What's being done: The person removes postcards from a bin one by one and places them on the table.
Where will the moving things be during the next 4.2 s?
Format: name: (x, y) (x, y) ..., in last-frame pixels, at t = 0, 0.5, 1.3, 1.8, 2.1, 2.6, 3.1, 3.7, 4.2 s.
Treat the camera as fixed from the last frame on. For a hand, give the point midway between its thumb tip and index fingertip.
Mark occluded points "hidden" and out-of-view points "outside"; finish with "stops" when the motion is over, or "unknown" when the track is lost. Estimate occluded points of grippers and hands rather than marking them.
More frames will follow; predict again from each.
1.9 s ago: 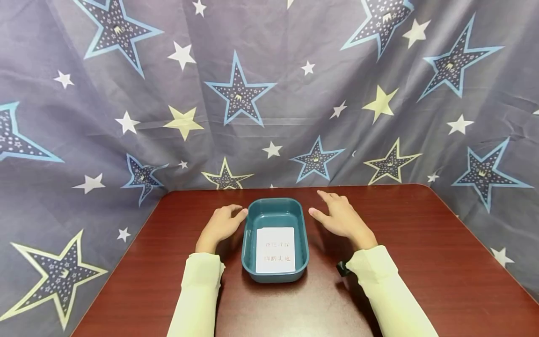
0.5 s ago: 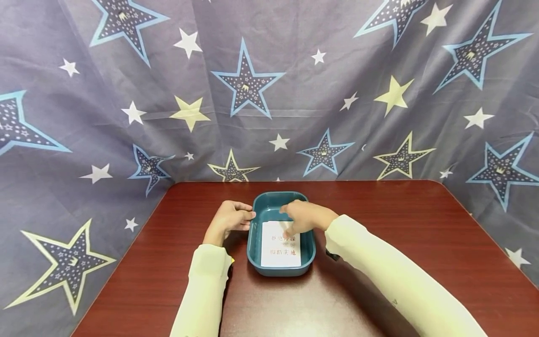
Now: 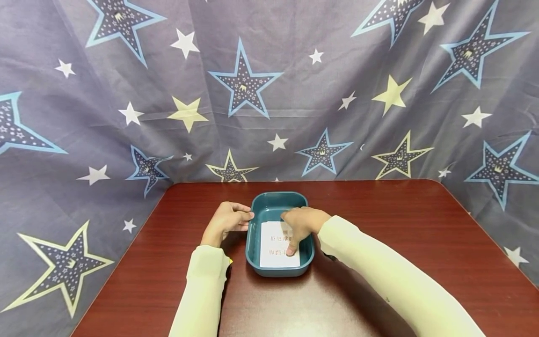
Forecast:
white postcard with four rows of characters: (280, 244) (284, 241) (276, 227) (297, 211) (321, 206) (337, 224) (329, 242) (332, 247) (328, 257)
right hand: (277, 234) (276, 232) (275, 204) (295, 192) (317, 190) (325, 205) (316, 226) (320, 229) (311, 211)

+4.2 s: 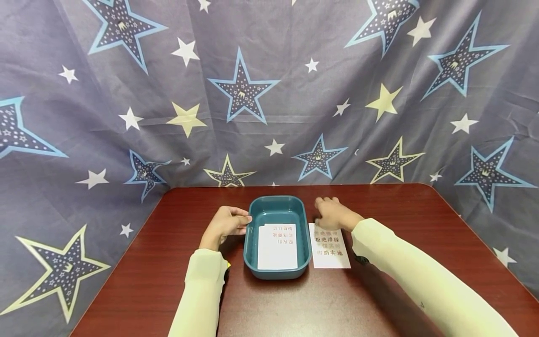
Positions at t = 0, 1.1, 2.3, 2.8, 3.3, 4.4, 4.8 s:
white postcard with three rows of characters: (280, 246) (280, 246) (278, 242) (277, 238) (282, 217) (333, 230) (331, 237)
right hand: (308, 214) (270, 235) (268, 235) (266, 216) (278, 195) (329, 210) (323, 222)

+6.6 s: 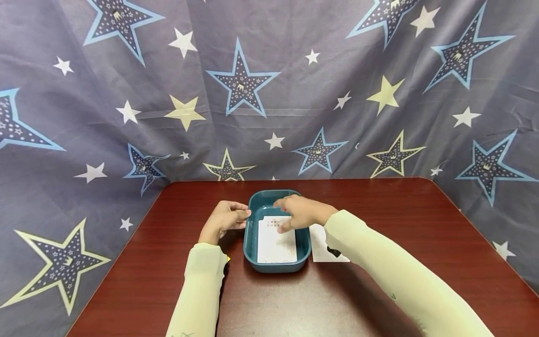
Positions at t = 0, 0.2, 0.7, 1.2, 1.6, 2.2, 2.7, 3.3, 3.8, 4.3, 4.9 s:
white postcard with small red text: (280, 239) (280, 239) (278, 238) (277, 235) (277, 231) (281, 209) (314, 200) (339, 226) (334, 231) (329, 237) (324, 232)
right hand: (269, 217) (268, 223) (270, 231) (270, 230) (270, 215) (285, 189) (318, 183) (335, 205) (327, 211) (313, 220) (302, 201)

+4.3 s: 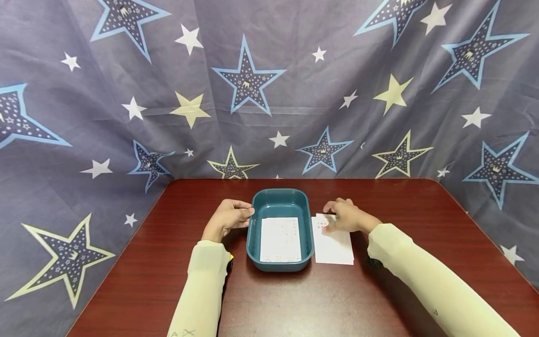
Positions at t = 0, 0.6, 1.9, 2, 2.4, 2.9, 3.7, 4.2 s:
white postcard with faint text: (281, 240) (281, 240) (279, 240) (279, 240) (279, 240) (281, 237) (285, 204) (329, 201)
right hand: (317, 220) (306, 200) (272, 234) (272, 233) (271, 232) (271, 229) (291, 181) (330, 182)

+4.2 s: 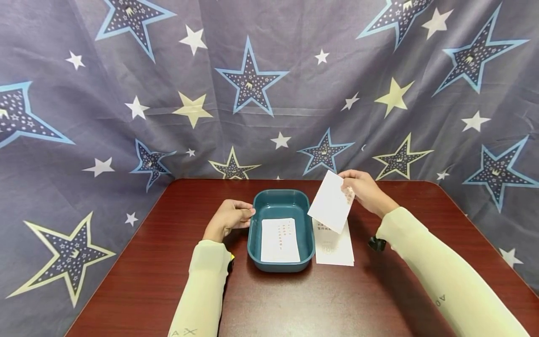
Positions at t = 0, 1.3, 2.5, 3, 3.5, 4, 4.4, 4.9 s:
white postcard with faint text: (332, 201) (334, 239) stops
white postcard with columns of text: (280, 240) (280, 240) (280, 240) (280, 240) (280, 239) (280, 233) (279, 220) (303, 202)
right hand: (332, 183) (322, 218) (275, 213) (275, 230) (274, 231) (274, 213) (279, 199) (305, 183)

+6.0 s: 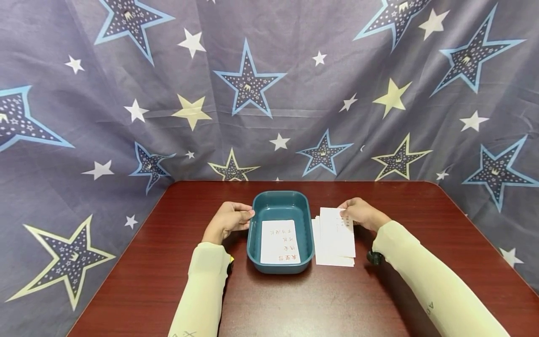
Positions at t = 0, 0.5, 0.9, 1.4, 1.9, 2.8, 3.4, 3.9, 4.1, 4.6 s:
white postcard with large characters: (280, 242) (280, 242) (280, 242) (280, 242) (280, 242) (279, 241) (280, 236) (278, 234) (274, 231) (291, 219)
right hand: (331, 213) (327, 220) (324, 215) (297, 199) (271, 220) (272, 234) (273, 226) (272, 211) (273, 204) (291, 194)

